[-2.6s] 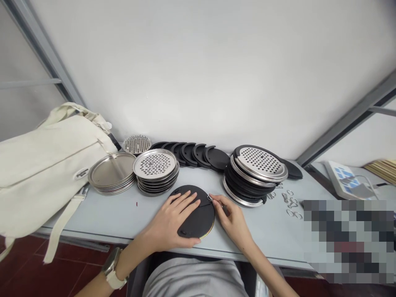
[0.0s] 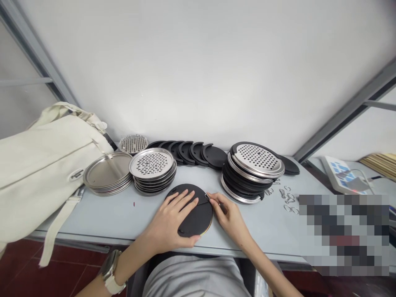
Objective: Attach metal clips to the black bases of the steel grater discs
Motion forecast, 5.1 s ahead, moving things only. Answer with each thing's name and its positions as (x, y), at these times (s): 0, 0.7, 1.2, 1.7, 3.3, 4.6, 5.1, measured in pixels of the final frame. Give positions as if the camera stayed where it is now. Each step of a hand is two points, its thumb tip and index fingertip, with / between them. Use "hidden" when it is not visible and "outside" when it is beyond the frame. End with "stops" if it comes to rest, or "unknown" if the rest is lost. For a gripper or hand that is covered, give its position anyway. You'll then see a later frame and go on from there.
left hand: (193, 235)/(200, 200) (195, 235)/(199, 200) (195, 233)/(199, 200) (194, 232)/(199, 199) (226, 253)/(231, 239) (199, 231)/(204, 200) (198, 231)/(203, 200)
right hand: (211, 199)/(204, 198) (211, 199)/(206, 199) (212, 199)/(207, 200) (212, 198)/(212, 203) (213, 197)/(217, 209) stops

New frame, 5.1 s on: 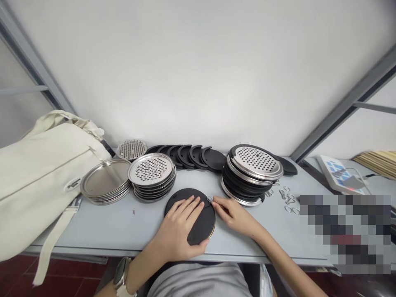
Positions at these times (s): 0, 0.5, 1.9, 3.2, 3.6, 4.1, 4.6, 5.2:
right hand: (213, 203)/(220, 214) (213, 205)/(223, 213) (212, 204)/(217, 214) (216, 199)/(212, 203) (213, 198)/(207, 194) (212, 198)/(207, 201) (211, 199)/(209, 204) (211, 200)/(209, 204)

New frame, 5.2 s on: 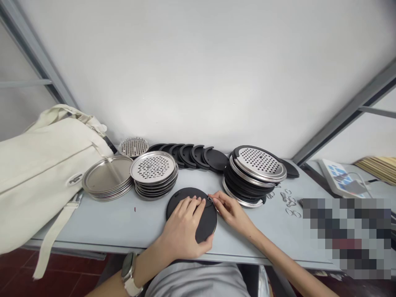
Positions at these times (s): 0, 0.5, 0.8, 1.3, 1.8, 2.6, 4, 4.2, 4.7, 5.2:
right hand: (213, 199)/(211, 204) (213, 200)/(211, 205) (214, 200)/(211, 204) (214, 201)/(211, 200) (214, 202)/(216, 205) (214, 202)/(221, 212) (215, 201)/(224, 212) (214, 201)/(222, 211) (215, 202)/(219, 213) (214, 202)/(219, 213)

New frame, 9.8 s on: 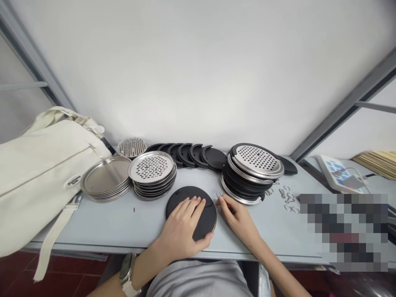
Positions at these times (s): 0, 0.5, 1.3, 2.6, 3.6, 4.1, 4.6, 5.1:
right hand: (219, 199)/(219, 210) (219, 198)/(221, 209) (216, 195)/(219, 206) (214, 199)/(208, 196) (215, 203)/(214, 203) (214, 203)/(219, 208) (214, 199)/(224, 211) (214, 204)/(218, 213)

